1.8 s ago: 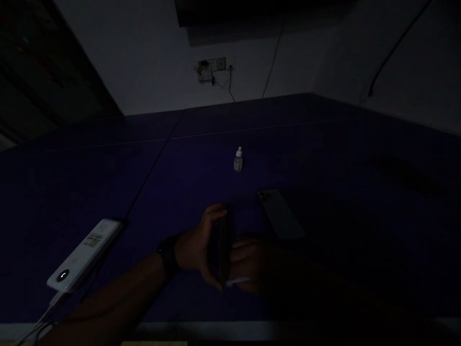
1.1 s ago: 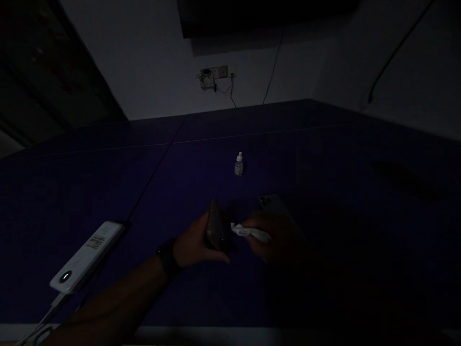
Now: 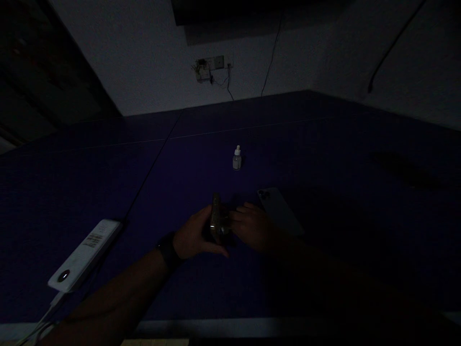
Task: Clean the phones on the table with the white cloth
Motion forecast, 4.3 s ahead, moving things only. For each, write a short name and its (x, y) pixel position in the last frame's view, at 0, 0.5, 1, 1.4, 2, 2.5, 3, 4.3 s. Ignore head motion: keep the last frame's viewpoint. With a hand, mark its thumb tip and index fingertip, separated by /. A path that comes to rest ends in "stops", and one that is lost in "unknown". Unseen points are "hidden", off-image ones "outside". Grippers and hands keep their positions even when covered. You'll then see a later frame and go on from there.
dark phone with gold edges: (217, 219) (217, 220) (218, 220) (214, 213) (214, 229) (214, 234) (215, 234) (217, 237)
white cloth: (229, 235) (231, 241) (231, 246) (232, 250) (233, 250) (230, 233) (229, 252) (228, 251)
left hand: (230, 263)/(227, 210) (229, 264)/(227, 213) (229, 264)/(227, 212) (222, 246)/(220, 201) (218, 277)/(218, 198) (216, 282)/(222, 203) (215, 283)/(222, 205) (214, 289)/(225, 208)
right hand: (229, 226)/(228, 230) (229, 242)/(224, 243) (232, 248)/(227, 250) (222, 258)/(223, 258) (218, 266)/(223, 260) (237, 232)/(225, 234) (223, 253)/(221, 254) (225, 251)/(219, 253)

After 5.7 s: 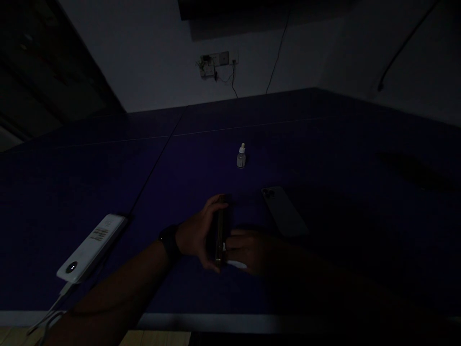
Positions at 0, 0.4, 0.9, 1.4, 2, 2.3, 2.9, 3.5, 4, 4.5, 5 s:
white cloth: (236, 263) (233, 258) (235, 266) (235, 270) (233, 253) (231, 231) (232, 234) (232, 246) (233, 248) (230, 235) (229, 234)
right hand: (226, 266)/(218, 266) (227, 258)/(221, 259) (227, 265)/(219, 266) (226, 269)/(218, 270) (230, 254)/(222, 255) (230, 231)/(224, 234) (228, 234)/(223, 237) (229, 247)/(223, 248) (231, 251)/(222, 248) (228, 233)/(225, 236) (226, 232)/(223, 237)

